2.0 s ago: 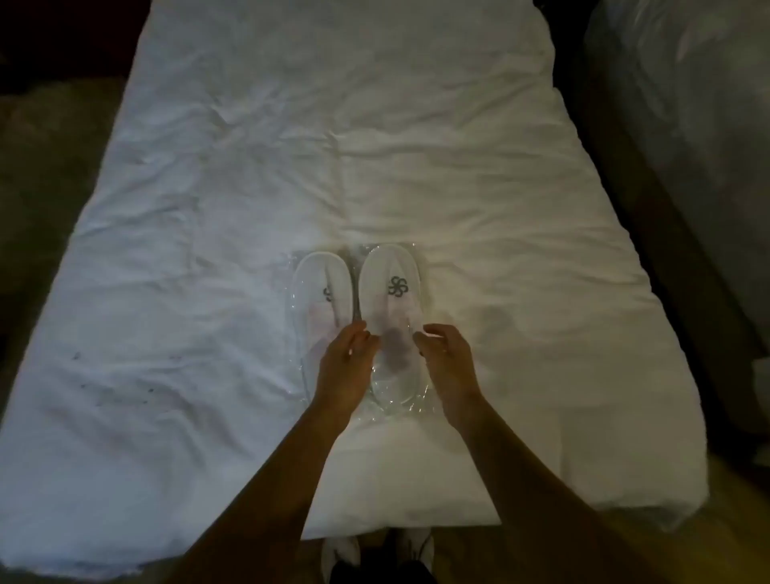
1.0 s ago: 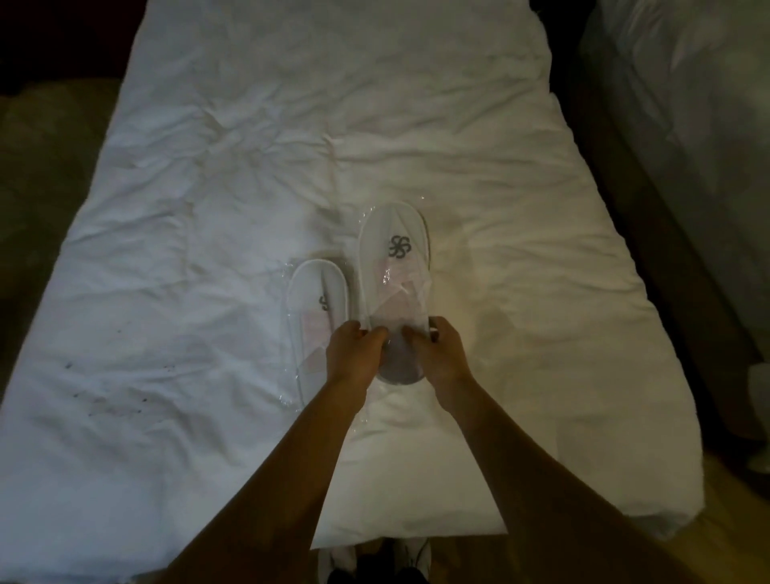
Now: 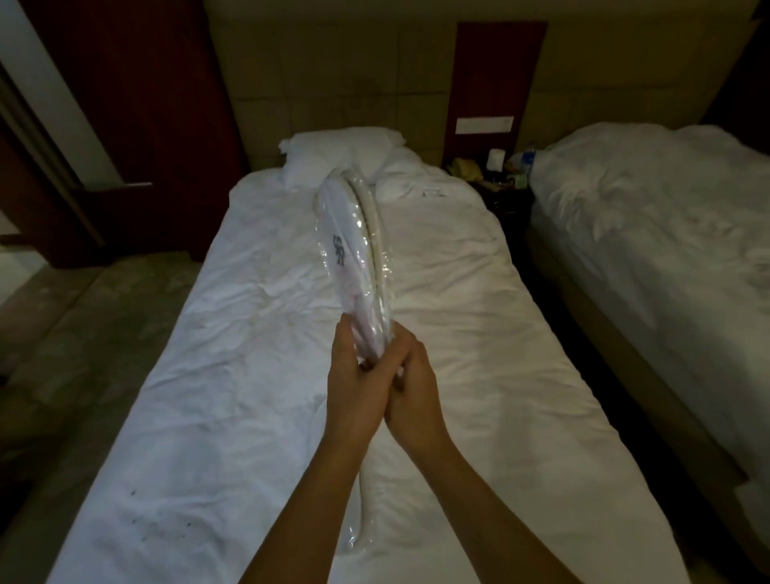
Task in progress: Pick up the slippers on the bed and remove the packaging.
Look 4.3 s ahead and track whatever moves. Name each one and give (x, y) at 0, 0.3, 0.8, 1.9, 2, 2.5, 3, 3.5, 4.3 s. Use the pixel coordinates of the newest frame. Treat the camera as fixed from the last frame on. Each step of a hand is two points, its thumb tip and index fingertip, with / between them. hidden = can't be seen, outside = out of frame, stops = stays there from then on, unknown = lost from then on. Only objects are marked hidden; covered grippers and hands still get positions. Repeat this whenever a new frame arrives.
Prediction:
white slipper with flower logo: (367, 267) (334, 276) (344, 275) (380, 219) (391, 208) (412, 190) (413, 177) (426, 205) (476, 271)
white slipper with flower logo: (350, 270) (315, 273) hidden hidden hidden hidden hidden hidden hidden
clear plastic slipper bag: (357, 270) (327, 276) (341, 275) (378, 220) (389, 208) (409, 190) (411, 176) (423, 206) (470, 279)
left hand: (403, 337)/(377, 307) (361, 331)/(361, 317) (344, 323)/(351, 309) (355, 326)/(344, 303) (357, 334)/(346, 312) (348, 332)/(300, 325) (357, 318)/(373, 362) (351, 346)/(374, 364) (349, 372)/(374, 391)
right hand: (373, 355)/(376, 321) (350, 384)/(360, 337) (376, 367)/(364, 356) (390, 319)/(395, 299) (396, 313)/(403, 292) (401, 306)/(412, 283) (388, 309)/(404, 282) (394, 316)/(413, 297) (445, 314)/(466, 327)

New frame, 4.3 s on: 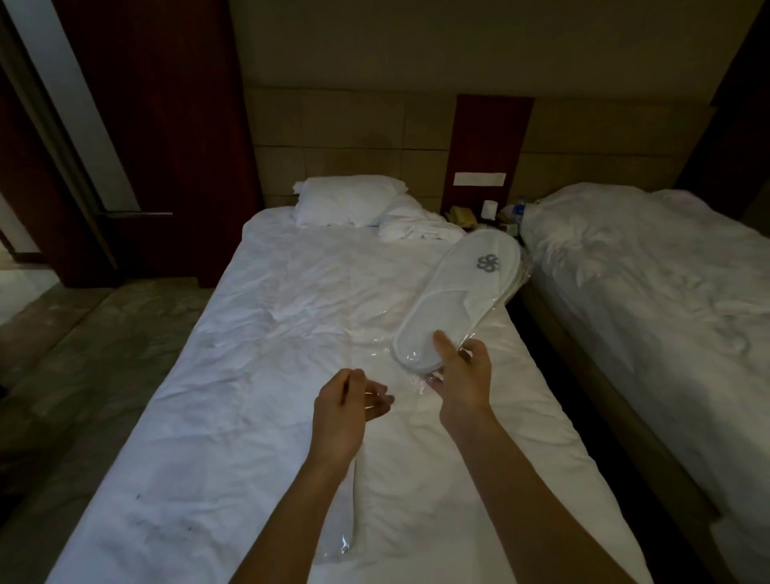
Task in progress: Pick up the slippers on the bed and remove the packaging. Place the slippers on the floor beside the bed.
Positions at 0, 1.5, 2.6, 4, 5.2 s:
white slipper with flower logo: (460, 299) (410, 273) (361, 274) (436, 417) (528, 526)
clear plastic slipper bag: (455, 303) (410, 288) (360, 277) (407, 348) (396, 474)
left hand: (358, 373)/(376, 389) (415, 283)/(413, 298) (377, 301)/(381, 298) (419, 370)/(414, 373) (409, 457)/(415, 462)
right hand: (435, 331)/(451, 342) (435, 312)/(425, 305) (395, 351)/(392, 348) (463, 488)/(466, 476) (610, 567)/(603, 561)

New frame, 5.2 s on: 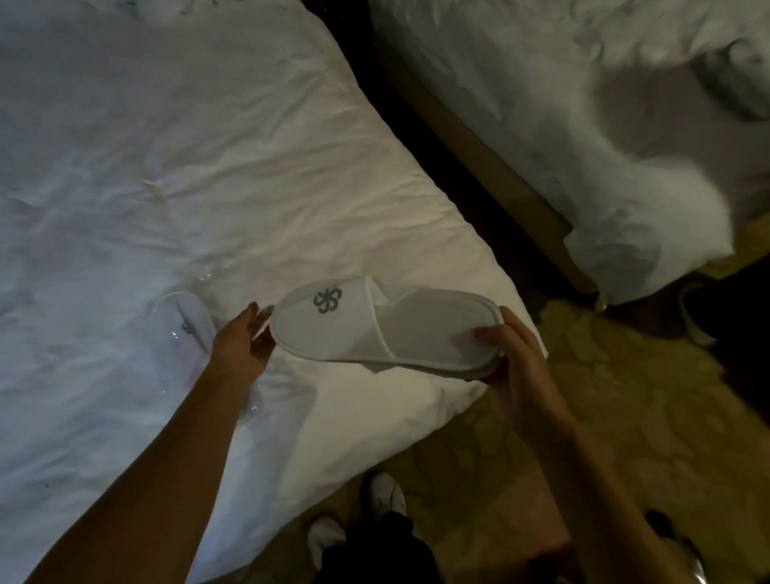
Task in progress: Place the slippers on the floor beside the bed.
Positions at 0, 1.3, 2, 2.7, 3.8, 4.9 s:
white slipper with flower logo: (385, 328) (278, 307) (309, 323) (463, 349) (641, 283) (590, 330)
white slipper with flower logo: hidden hidden (266, 315) (441, 271) (620, 235) (598, 314)
left hand: (259, 305)/(268, 307) (290, 316)/(328, 315) (295, 372)/(298, 345) (440, 339)/(403, 294) (607, 254)/(600, 217) (579, 316)/(598, 289)
right hand: (472, 330)/(465, 326) (338, 376)/(333, 353) (314, 249)/(361, 210) (533, 244)/(549, 257) (691, 269)/(721, 231) (625, 345)/(637, 342)

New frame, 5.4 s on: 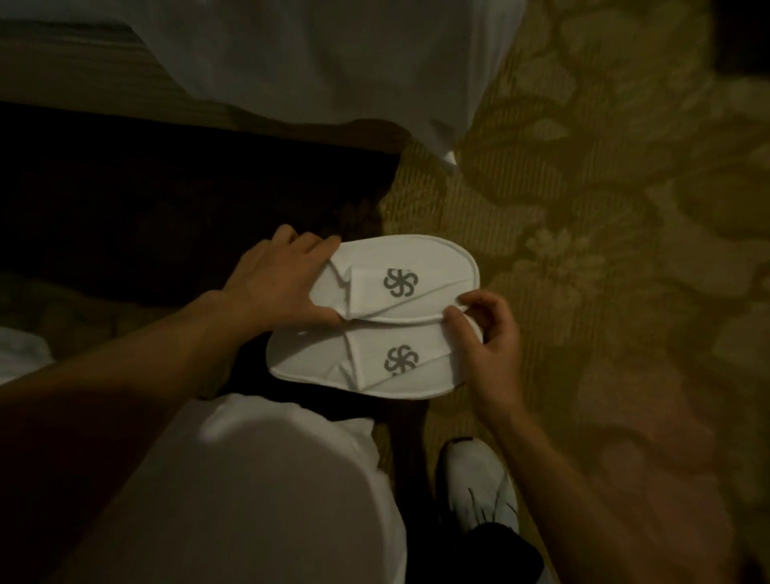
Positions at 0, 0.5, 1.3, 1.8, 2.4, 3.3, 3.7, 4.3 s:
white slipper with flower logo: (371, 358) (332, 367) (296, 383) (295, 390) stops
white slipper with flower logo: (371, 281) (332, 310) (318, 320) (304, 337) (302, 341) (297, 340) stops
left hand: (346, 318)/(338, 230) (316, 336)/(308, 271) (300, 336)/(298, 290) (280, 356)/(280, 309) (277, 364)/(274, 311) (290, 361)/(278, 363) (289, 364)/(270, 361) (284, 362)/(269, 356)
right hand: (451, 310)/(459, 300) (385, 336)/(393, 325) (341, 372)/(376, 331) (336, 378)/(376, 330) (373, 362)/(380, 342) (347, 364)/(363, 338) (352, 354)/(367, 345) (350, 350)/(364, 342)

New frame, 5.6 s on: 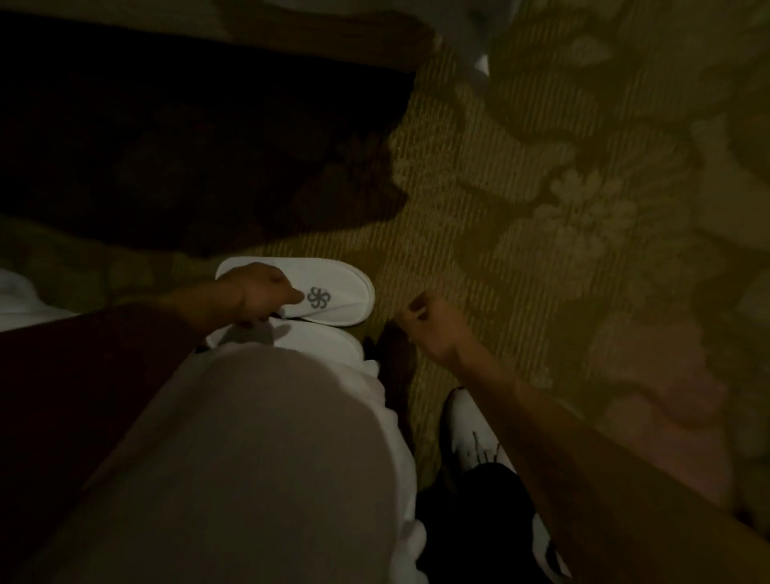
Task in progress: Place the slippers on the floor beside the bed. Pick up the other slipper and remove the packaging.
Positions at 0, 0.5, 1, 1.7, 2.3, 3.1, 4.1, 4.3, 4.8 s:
white slipper with flower logo: (295, 338) (295, 338) (307, 343) (276, 338) hidden hidden hidden hidden hidden
left hand: (303, 293)/(294, 295) (306, 318)/(302, 320) (277, 315)/(260, 313) (250, 264)/(258, 271) unknown
right hand: (399, 309)/(408, 314) (342, 352)/(361, 350) (352, 323)/(360, 316) (357, 300)/(379, 293) unknown

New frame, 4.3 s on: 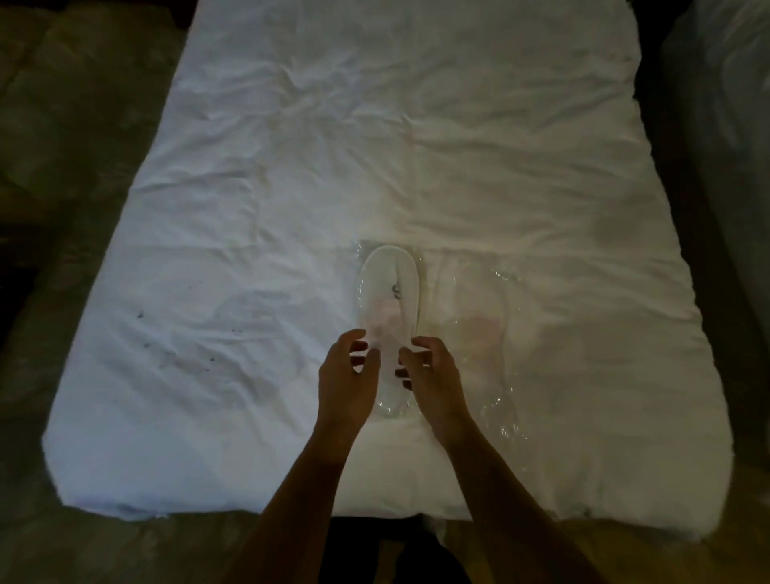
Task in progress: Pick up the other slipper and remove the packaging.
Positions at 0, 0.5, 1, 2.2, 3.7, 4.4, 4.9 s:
plastic-wrapped pair of white slippers: (389, 328) (390, 322) (402, 305) outside hidden hidden hidden
left hand: (374, 345)/(364, 330) (370, 351)/(356, 350) (375, 327)/(400, 343) outside outside unknown
right hand: (401, 346)/(411, 340) (383, 360)/(412, 350) (378, 319)/(388, 330) outside unknown

